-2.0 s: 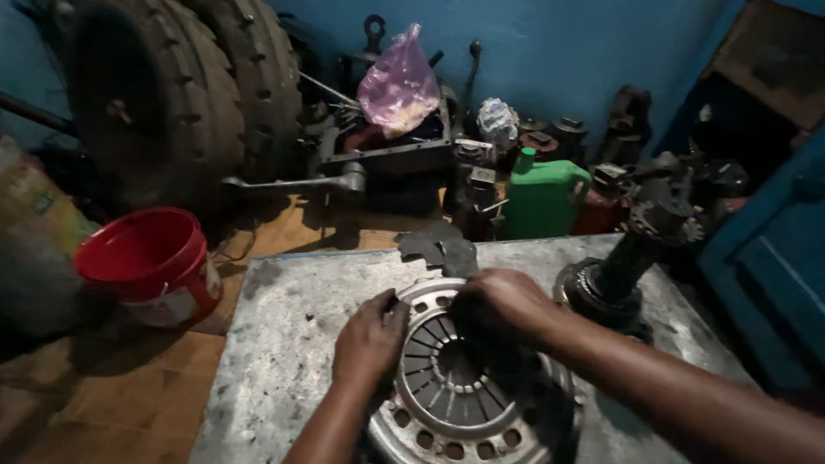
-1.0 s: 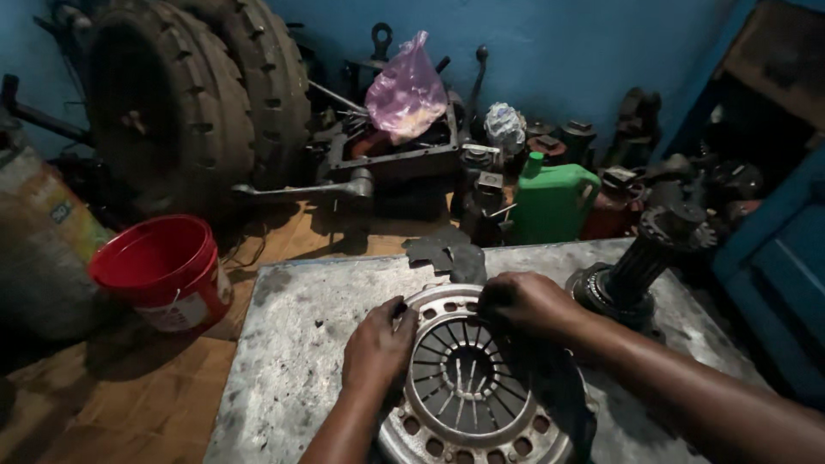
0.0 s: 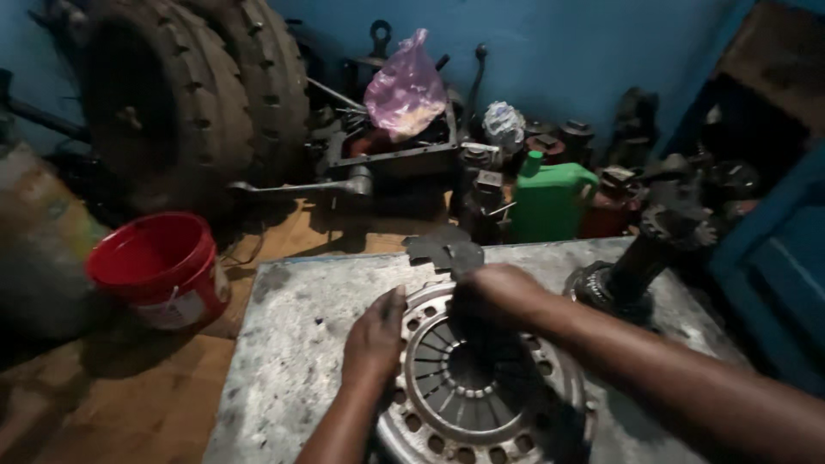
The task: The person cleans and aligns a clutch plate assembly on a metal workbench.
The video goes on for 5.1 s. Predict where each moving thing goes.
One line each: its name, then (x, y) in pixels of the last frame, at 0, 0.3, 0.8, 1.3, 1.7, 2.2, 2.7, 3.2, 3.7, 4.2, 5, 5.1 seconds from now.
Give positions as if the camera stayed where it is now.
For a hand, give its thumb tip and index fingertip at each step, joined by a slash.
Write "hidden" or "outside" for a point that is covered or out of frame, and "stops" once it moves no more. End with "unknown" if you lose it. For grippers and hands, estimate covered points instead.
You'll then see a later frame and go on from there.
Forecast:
right hand: (460, 311)/(462, 306) (451, 312)/(446, 301) (448, 313)/(443, 308) (443, 318)/(438, 310) (435, 326)/(423, 317) (448, 327)/(420, 310) (445, 326)/(449, 318) (469, 323)/(455, 311) (438, 325)/(420, 314) (467, 326)/(450, 315) (453, 334)/(433, 317) (455, 333)/(440, 317)

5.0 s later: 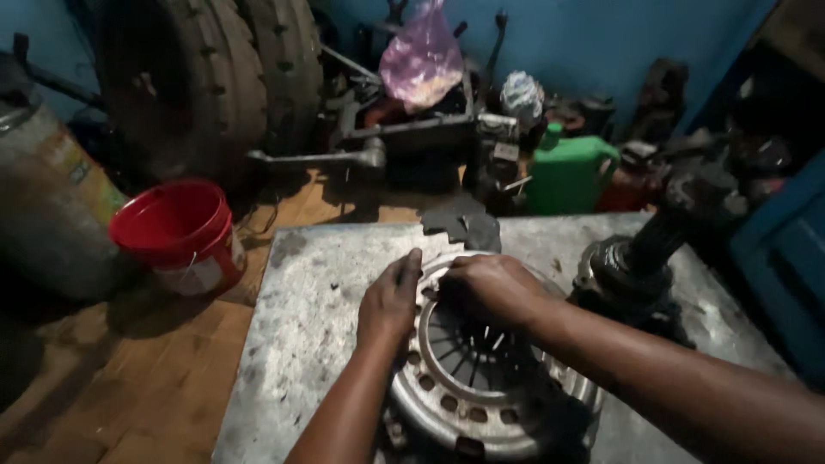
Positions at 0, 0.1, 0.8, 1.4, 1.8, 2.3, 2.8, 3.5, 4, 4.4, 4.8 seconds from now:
round metal clutch pressure plate: (487, 351) (481, 345) (480, 342) (480, 335) (486, 342) (501, 350) (473, 351) (470, 344) (475, 343) (481, 354) (482, 353)
small dark sandpaper scrap: hidden (453, 286) (536, 244) (509, 262) (504, 262) (564, 293) (501, 266) (478, 258) (464, 253) (455, 259) (448, 257)
left hand: (416, 254)/(405, 262) (413, 255)/(406, 263) (421, 266)/(407, 263) (428, 274)/(407, 261) (440, 283)/(416, 270) (440, 290)/(413, 268) (405, 314)/(374, 313) (372, 286)/(365, 284) (397, 280)/(388, 274) (395, 277)/(390, 280) (397, 278)/(393, 281)
right hand: (463, 298)/(443, 281) (464, 297)/(449, 281) (547, 250)/(542, 242) (519, 264)/(509, 251) (521, 256)/(511, 245) (572, 287)/(560, 276) (513, 269)/(505, 247) (404, 300)/(416, 252) (470, 262)/(467, 254) (463, 265)/(457, 250) (460, 265)/(453, 253)

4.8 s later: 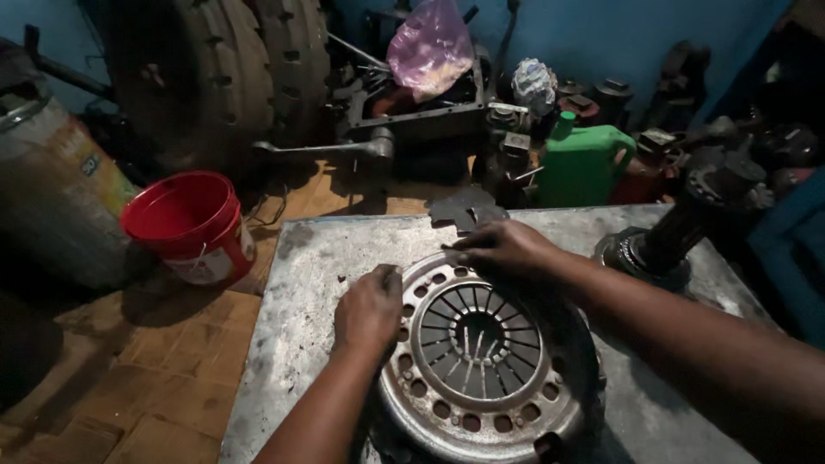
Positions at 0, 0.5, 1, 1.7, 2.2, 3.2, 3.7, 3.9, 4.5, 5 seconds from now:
small dark sandpaper scrap: (450, 250) (446, 251) (433, 254) (425, 261) (425, 258) (411, 270) (413, 266) (414, 264) (417, 260) (433, 258)
left hand: (397, 273)/(394, 275) (404, 265)/(380, 259) (415, 272)/(386, 243) (419, 279)/(413, 268) (401, 267)/(388, 260) (402, 257)/(378, 254) (420, 263)/(387, 247) (430, 270)/(393, 244) (425, 270)/(414, 256) (437, 263)/(426, 261)
right hand: (462, 259)/(455, 247) (458, 257)/(454, 246) (444, 260)/(439, 249) (426, 259)/(425, 251) (431, 265)/(426, 255) (422, 282)/(409, 265) (419, 280)/(406, 266) (425, 274)/(409, 262) (429, 265)/(423, 247) (444, 263)/(441, 249)

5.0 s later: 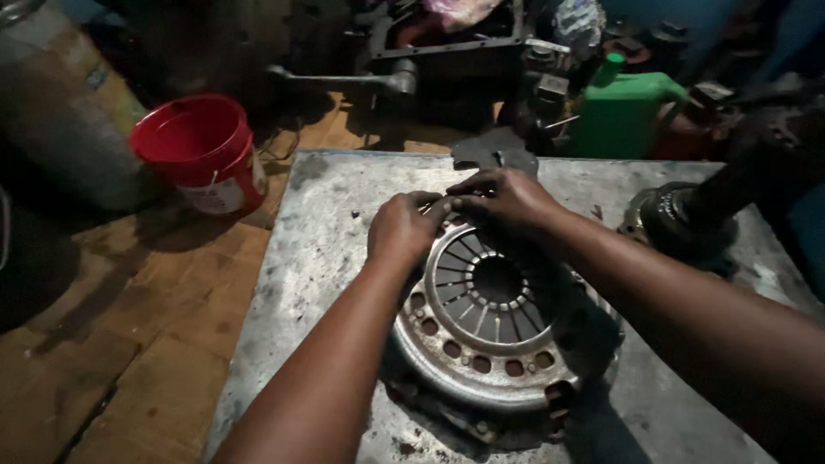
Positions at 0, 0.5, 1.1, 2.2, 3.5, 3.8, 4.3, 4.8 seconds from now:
small dark sandpaper scrap: (446, 198) (447, 201) (427, 210) (417, 201) (459, 192) (421, 201) (415, 199) (448, 188)
left hand: (451, 204)/(438, 201) (453, 207)/(439, 202) (434, 212)/(419, 213) (438, 206)/(419, 201) (464, 200)/(459, 184) (429, 211)/(420, 199) (422, 216)/(413, 209) (449, 209)/(443, 196)
right hand: (458, 204)/(454, 190) (455, 207)/(450, 193) (441, 216)/(436, 199) (486, 173)/(491, 148) (501, 194)/(501, 168) (498, 193)/(501, 170) (500, 193)/(499, 175) (499, 194)/(501, 181)

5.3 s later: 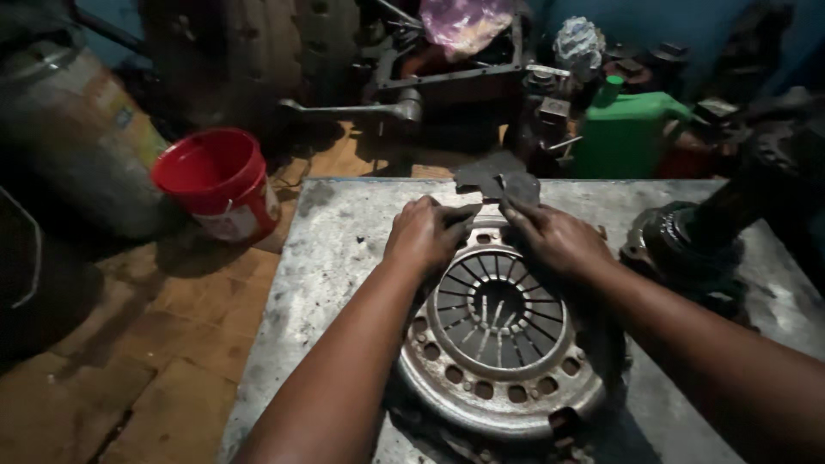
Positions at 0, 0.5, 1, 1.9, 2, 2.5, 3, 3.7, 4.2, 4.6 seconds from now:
small dark sandpaper scrap: (470, 211) (478, 214) (473, 212) (444, 211) (468, 210) (444, 214) (442, 214) (473, 209) (451, 215) (453, 219)
left hand: (469, 228)/(461, 213) (482, 221)/(474, 208) (483, 220)/(476, 209) (454, 225)/(448, 209) (476, 219)/(469, 206) (454, 224)/(449, 213) (450, 222)/(443, 213) (477, 218)/(472, 203) (460, 226)/(453, 214) (461, 230)/(454, 218)
right hand: (508, 214)/(508, 200) (503, 210)/(509, 194) (505, 218)/(508, 190) (512, 204)/(513, 191) (508, 209)/(512, 196) (515, 209)/(519, 196) (510, 208)/(514, 195) (507, 207)/(511, 194) (560, 195)/(569, 170) (521, 218)/(536, 191)

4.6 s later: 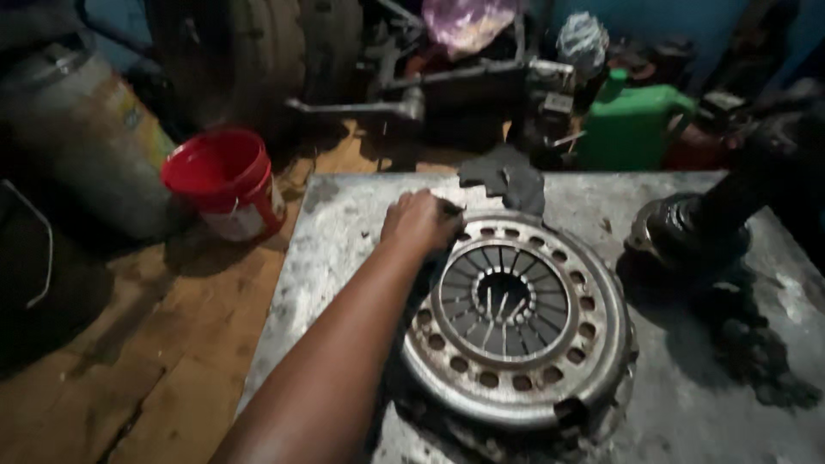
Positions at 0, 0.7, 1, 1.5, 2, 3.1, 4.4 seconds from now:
small dark sandpaper scrap: (455, 211) (448, 205) (452, 201) (455, 202) (456, 207) (475, 204) (472, 206)
left hand: (463, 222)/(456, 210) (459, 206)/(448, 195) (460, 215)/(453, 200) (466, 214)/(456, 199) (456, 218)/(456, 203) (483, 211)/(472, 201) (471, 210)/(465, 182)
right hand: (522, 209)/(537, 183) (514, 230)/(525, 194) (493, 228)/(503, 193) (484, 229)/(487, 197) (458, 220)/(473, 187) (495, 197)/(533, 139) (488, 211)/(488, 197)

